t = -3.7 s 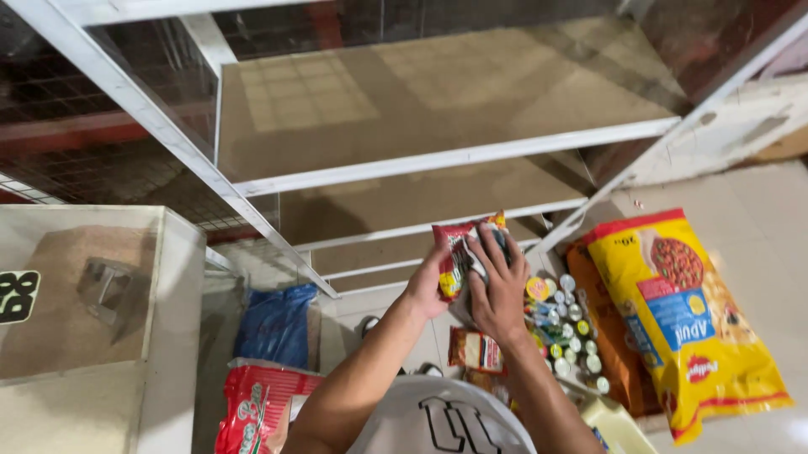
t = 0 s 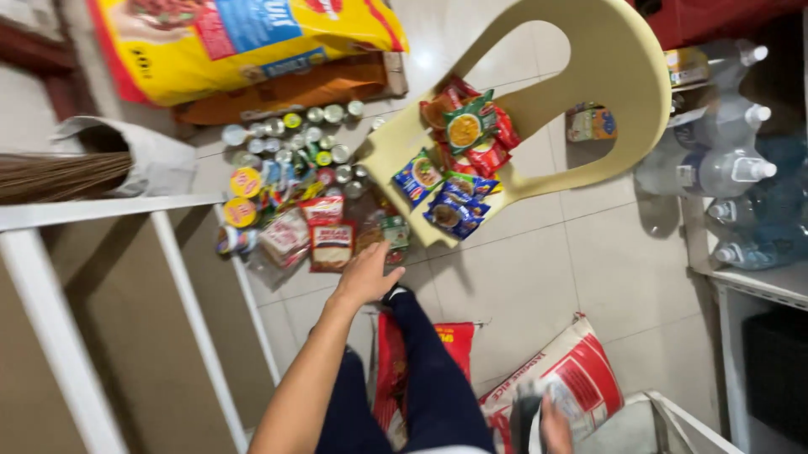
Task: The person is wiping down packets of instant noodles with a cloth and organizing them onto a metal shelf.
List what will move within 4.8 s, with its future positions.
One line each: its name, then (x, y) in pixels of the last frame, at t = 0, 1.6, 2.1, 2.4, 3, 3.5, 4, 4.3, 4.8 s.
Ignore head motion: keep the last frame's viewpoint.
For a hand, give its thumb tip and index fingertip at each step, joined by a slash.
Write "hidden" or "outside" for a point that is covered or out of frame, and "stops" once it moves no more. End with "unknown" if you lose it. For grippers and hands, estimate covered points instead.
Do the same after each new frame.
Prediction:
red and yellow Pancit Canton noodle packet: (444, 111) (470, 113) (445, 137) (418, 166) (315, 396) outside outside outside outside
grey and white cloth: (526, 419) hidden hidden hidden (476, 279) (285, 431) outside outside outside
left hand: (401, 271)/(391, 242) (454, 138)/(456, 102) (433, 170)/(426, 148) (411, 200)/(397, 175) (305, 396)/(285, 351) outside outside outside outside

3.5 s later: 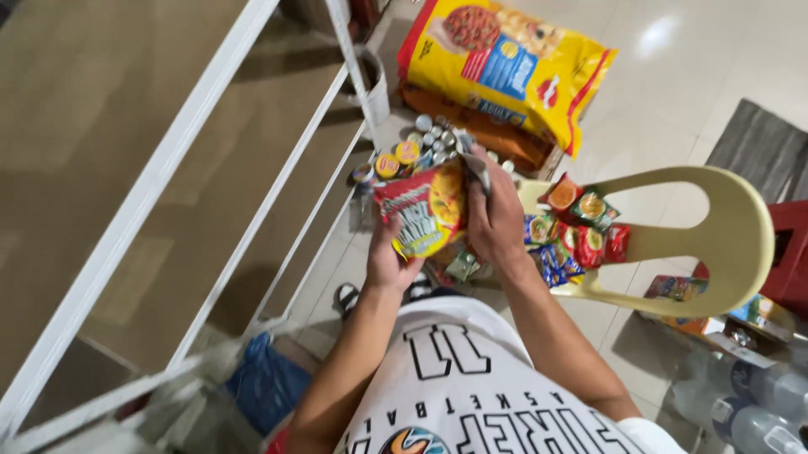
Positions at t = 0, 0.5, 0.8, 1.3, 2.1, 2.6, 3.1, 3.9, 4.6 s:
red and yellow Pancit Canton noodle packet: (423, 212) (398, 238) (342, 231) (354, 251) (360, 252) (357, 227) (341, 163) (334, 178) (328, 192)
grey and white cloth: (475, 164) (418, 193) (392, 228) (366, 209) (369, 215) (374, 181) (367, 220) (365, 172) (374, 221)
left hand: (402, 217)/(396, 188) (355, 208)/(388, 186) (321, 217)/(376, 198) (303, 224)/(344, 190) (309, 212)/(358, 180) (315, 189)/(358, 162) (314, 176)/(368, 143) (325, 175)/(370, 156) (305, 176)/(350, 148)
right hand: (475, 183)/(468, 154) (414, 238)/(406, 190) (394, 288)/(371, 233) (369, 273)/(340, 205) (384, 279)/(347, 202) (377, 238)/(348, 189) (377, 284)/(334, 235) (365, 229)/(331, 183) (380, 287)/(337, 248)

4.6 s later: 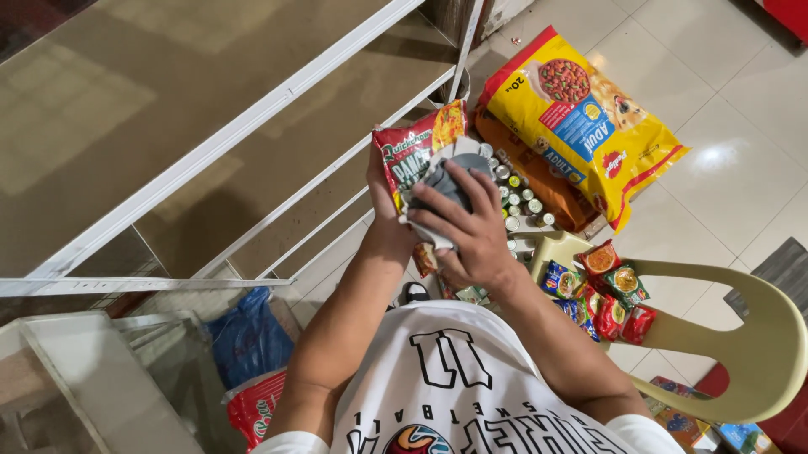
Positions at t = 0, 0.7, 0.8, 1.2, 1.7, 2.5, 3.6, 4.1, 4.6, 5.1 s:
red and yellow Pancit Canton noodle packet: (418, 151) (410, 149) (413, 156) (418, 187) (406, 149) (420, 146) (418, 171) (431, 176) (428, 167) (415, 184)
grey and white cloth: (451, 189) (451, 181) (474, 163) (448, 140) (453, 168) (449, 177) (473, 172) (499, 157) (509, 210) (464, 166)
left hand: (393, 136)/(443, 126) (353, 118)/(402, 112) (356, 118)/(421, 108) (392, 145)/(442, 131) (386, 125)/(438, 123) (392, 130)/(439, 123) (359, 130)/(423, 117) (367, 140)/(447, 133) (358, 142)/(415, 134) (370, 138)/(448, 129)
right hand: (434, 250)/(405, 203) (469, 218)/(430, 193) (499, 185)/(462, 151) (434, 199)/(414, 151) (430, 236)/(404, 193) (425, 233)/(401, 189) (472, 197)/(454, 155) (508, 173)/(487, 132) (524, 206)/(500, 179) (442, 221)/(424, 164)

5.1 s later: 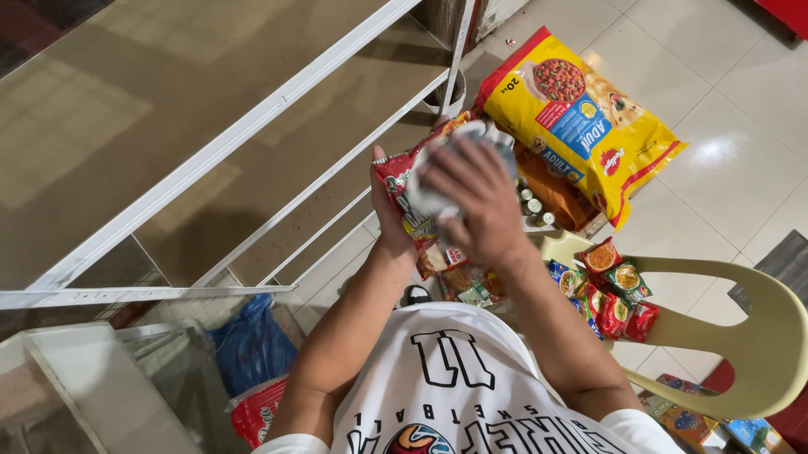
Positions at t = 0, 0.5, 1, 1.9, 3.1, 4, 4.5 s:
red and yellow Pancit Canton noodle packet: (409, 187) (406, 196) (407, 203) (410, 176) (411, 165) (434, 167) (410, 175)
grey and white cloth: (457, 166) (456, 158) (458, 155) (451, 157) (437, 169) (543, 155) (455, 165)
left hand: (363, 142)/(440, 131) (377, 158)/(435, 149) (372, 154)/(432, 147) (355, 139)/(432, 136) (385, 143)/(416, 135) (437, 160)/(433, 155) (410, 149)/(441, 140)
right hand: (437, 223)/(417, 166) (422, 201)/(412, 152) (410, 190)/(406, 148) (476, 206)/(444, 159) (452, 216)/(418, 166) (602, 148)/(563, 142) (459, 217)/(428, 161)

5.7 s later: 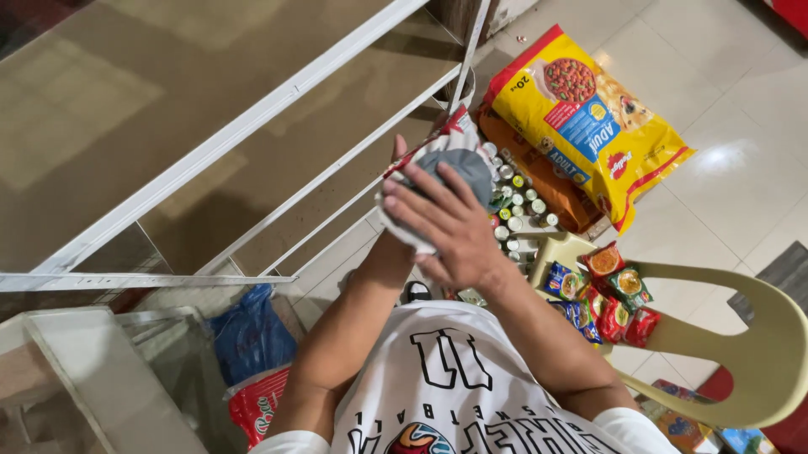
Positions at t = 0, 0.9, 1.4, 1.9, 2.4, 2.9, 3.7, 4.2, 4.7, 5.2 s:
red and yellow Pancit Canton noodle packet: (429, 143) (417, 155) (429, 182) (421, 188) (419, 185) (407, 165) (424, 179) (424, 177) (435, 171) (424, 167)
grey and white cloth: (442, 189) (454, 168) (478, 139) (479, 141) (475, 146) (473, 163) (476, 148) (477, 151) (501, 133) (460, 205)
left hand: (392, 141)/(459, 136) (404, 130)/(464, 135) (399, 132)/(463, 135) (392, 138)/(468, 134) (388, 131)/(460, 128) (403, 136)/(456, 137) (401, 135)/(465, 134) (395, 136)/(463, 131) (395, 126)/(455, 128) (380, 131)/(426, 135)
right hand: (412, 250)/(387, 187) (440, 227)/(408, 171) (455, 183)/(431, 128) (445, 190)/(427, 139) (447, 191)/(434, 134) (441, 219)/(424, 153) (450, 180)/(432, 130) (447, 179)/(429, 133) (513, 140)/(489, 107) (510, 232)/(442, 211)

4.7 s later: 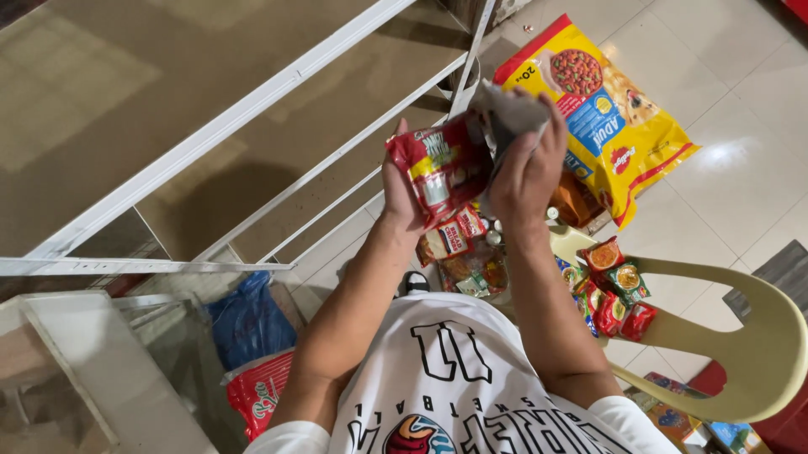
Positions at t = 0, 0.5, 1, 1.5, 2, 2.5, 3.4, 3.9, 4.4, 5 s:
red and yellow Pancit Canton noodle packet: (441, 165) (428, 161) (417, 145) (422, 141) (423, 139) (421, 155) (410, 179) (415, 175) (368, 198) (318, 141)
grey and white cloth: (510, 129) (466, 200) (454, 185) (475, 167) (457, 175) (484, 137) (471, 140) (442, 154) (417, 196) (306, 193)
left hand: (402, 118)/(462, 122) (385, 123)/(431, 128) (378, 127)/(427, 129) (384, 124)/(445, 122) (386, 131)/(448, 118) (385, 132)/(450, 116) (391, 136)/(459, 126) (401, 141)/(422, 127) (357, 187)/(340, 175) (301, 183)/(314, 169)
right hand: (522, 137)/(499, 102) (516, 229)/(447, 205) (457, 234)/(422, 208) (426, 231)/(414, 173) (416, 226)/(402, 170) (454, 192)/(430, 142) (440, 195)/(420, 145) (434, 148)/(417, 133) (437, 97)/(431, 132) (281, 258)/(245, 212)

